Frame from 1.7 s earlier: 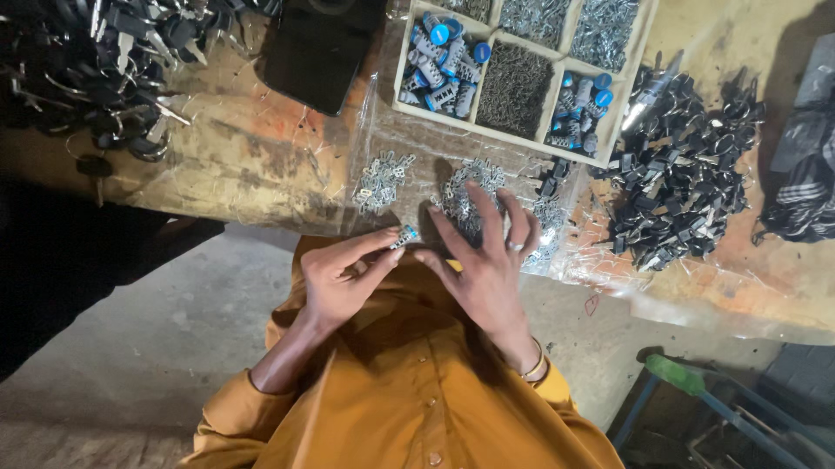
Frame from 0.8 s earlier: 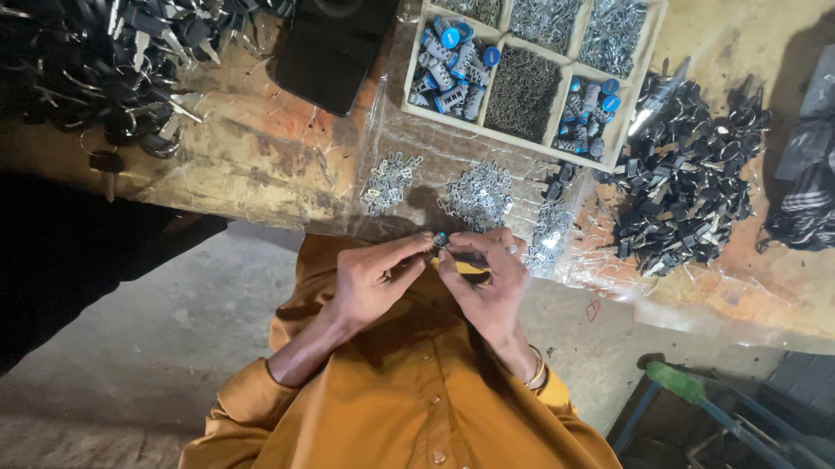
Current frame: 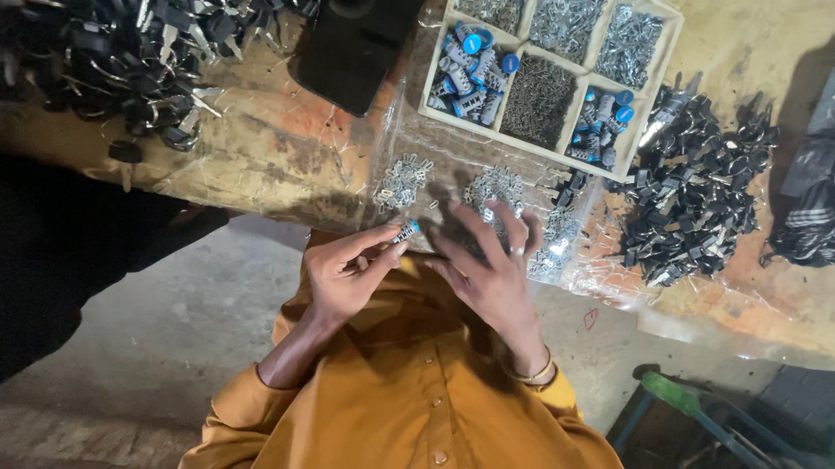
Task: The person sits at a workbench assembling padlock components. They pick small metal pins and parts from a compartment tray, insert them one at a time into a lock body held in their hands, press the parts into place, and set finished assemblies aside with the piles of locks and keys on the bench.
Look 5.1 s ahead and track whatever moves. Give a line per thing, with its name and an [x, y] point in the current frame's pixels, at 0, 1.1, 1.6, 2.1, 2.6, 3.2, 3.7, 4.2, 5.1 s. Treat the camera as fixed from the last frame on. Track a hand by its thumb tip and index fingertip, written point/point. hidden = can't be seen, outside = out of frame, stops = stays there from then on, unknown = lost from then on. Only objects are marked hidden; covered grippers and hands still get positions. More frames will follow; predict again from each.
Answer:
blue-capped lock cylinder: [406, 232] [451, 252] [456, 260] [443, 255] [446, 253] [455, 250] [458, 267] [444, 254] [453, 249]
left hand: [396, 248]/[392, 226] [438, 267]/[440, 244] [442, 274]/[445, 259] [428, 269]/[430, 247] [431, 266]/[434, 244] [438, 264]/[443, 243] [444, 279]/[449, 266] [429, 269]/[432, 247] [436, 262]/[442, 240]
right hand: [434, 264]/[438, 240] [465, 268]/[471, 255] [503, 249]/[513, 235] [494, 269]/[525, 244] [485, 282]/[492, 276] [463, 266]/[475, 257] [476, 286]/[479, 275] [510, 283]/[529, 265] [456, 265]/[469, 240]

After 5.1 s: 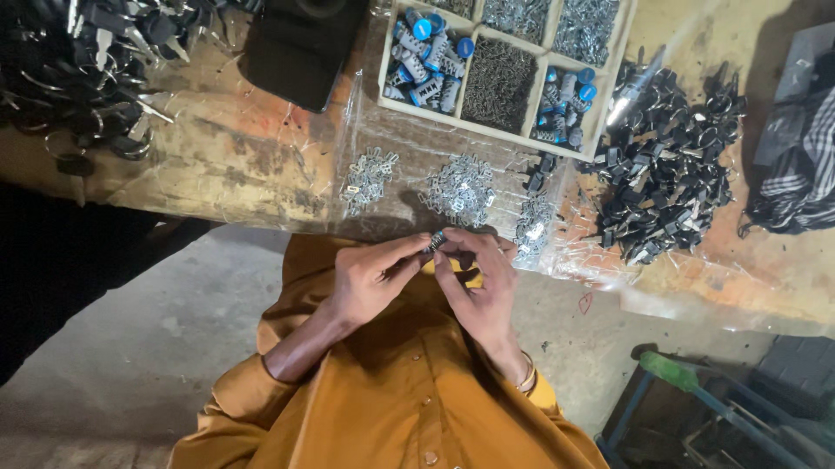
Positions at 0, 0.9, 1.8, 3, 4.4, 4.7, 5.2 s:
blue-capped lock cylinder: [434, 242] [424, 259] [421, 240] hidden hidden hidden hidden
blue-capped lock cylinder: hidden hidden hidden hidden [532, 102] [478, 90] [485, 97]
black-headed key: hidden [530, 163] [458, 240] [630, 199] hidden hidden hidden
left hand: [419, 257]/[422, 235] [429, 267]/[429, 244] [414, 239]/[419, 228] [445, 285]/[441, 257] [522, 113]/[521, 102] [471, 94]/[478, 76] [473, 114]/[481, 84]
right hand: [438, 259]/[448, 233] [517, 191]/[521, 171] [465, 245]/[468, 229] [614, 192]/[630, 182] [529, 182]/[534, 162] [520, 131]/[526, 113] [505, 100]/[507, 92]

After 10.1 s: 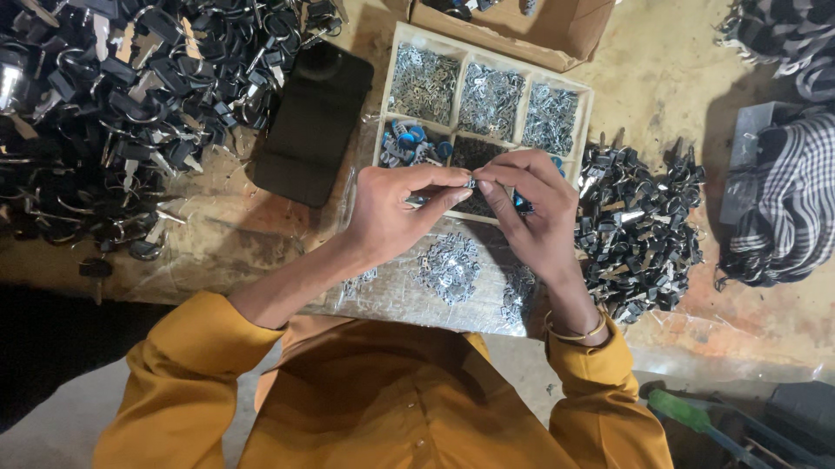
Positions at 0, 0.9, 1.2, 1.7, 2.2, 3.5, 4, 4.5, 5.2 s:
left hand: [462, 194]/[465, 176] [463, 194]/[465, 180] [463, 191]/[467, 177] [460, 188]/[462, 174] [459, 193]/[460, 179] [460, 190]/[461, 173] [461, 191]/[461, 177] [462, 192]/[460, 178] [461, 185]/[471, 157]
right hand: [483, 183]/[480, 171] [481, 186]/[479, 174] [493, 180]/[485, 160] [495, 177]/[497, 169] [484, 180]/[482, 168] [486, 185]/[482, 171] [490, 178]/[491, 167] [498, 174]/[493, 161] [523, 242]/[531, 237]

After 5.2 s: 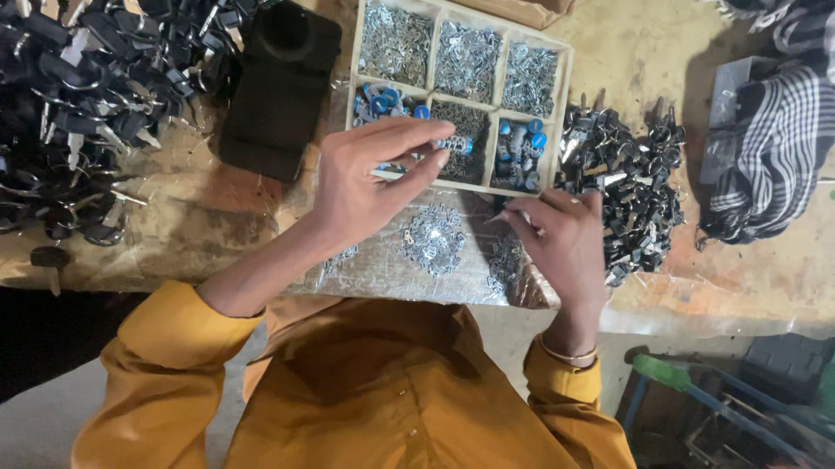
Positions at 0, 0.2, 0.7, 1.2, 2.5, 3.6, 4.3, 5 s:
blue-capped lock cylinder: [455, 145] [446, 159] [334, 242] [364, 282] [389, 282] [405, 278] [411, 283] [416, 281]
left hand: [441, 154]/[450, 124] [427, 173]/[432, 140] [330, 259]/[322, 235] [357, 297]/[352, 277] [381, 296]/[377, 276] [396, 296]/[393, 278] [401, 298]/[399, 277] [402, 301]/[405, 283]
right hand: [507, 214]/[515, 208] [489, 218]/[497, 215] [373, 260]/[380, 223] [399, 299]/[397, 281] [407, 285]/[409, 252] [412, 290]/[420, 275] [461, 278]/[456, 269] [423, 297]/[429, 281]

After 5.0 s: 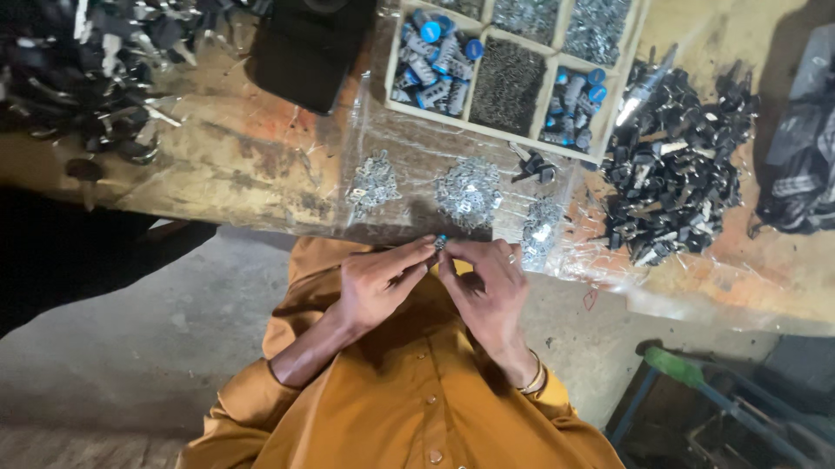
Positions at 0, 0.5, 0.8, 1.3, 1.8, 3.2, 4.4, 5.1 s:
left hand: [424, 262]/[428, 244] [419, 265]/[418, 245] [417, 260]/[415, 241] [425, 259]/[426, 237] [432, 259]/[428, 239] [415, 254]/[415, 234] [424, 250]/[420, 231] [416, 255]/[423, 245]
right hand: [446, 260]/[454, 244] [482, 267]/[509, 236] [482, 277]/[482, 269] [454, 254]/[460, 248] [456, 250]/[477, 241] [440, 252]/[447, 233] [456, 243]/[455, 239] [439, 257]/[455, 235]

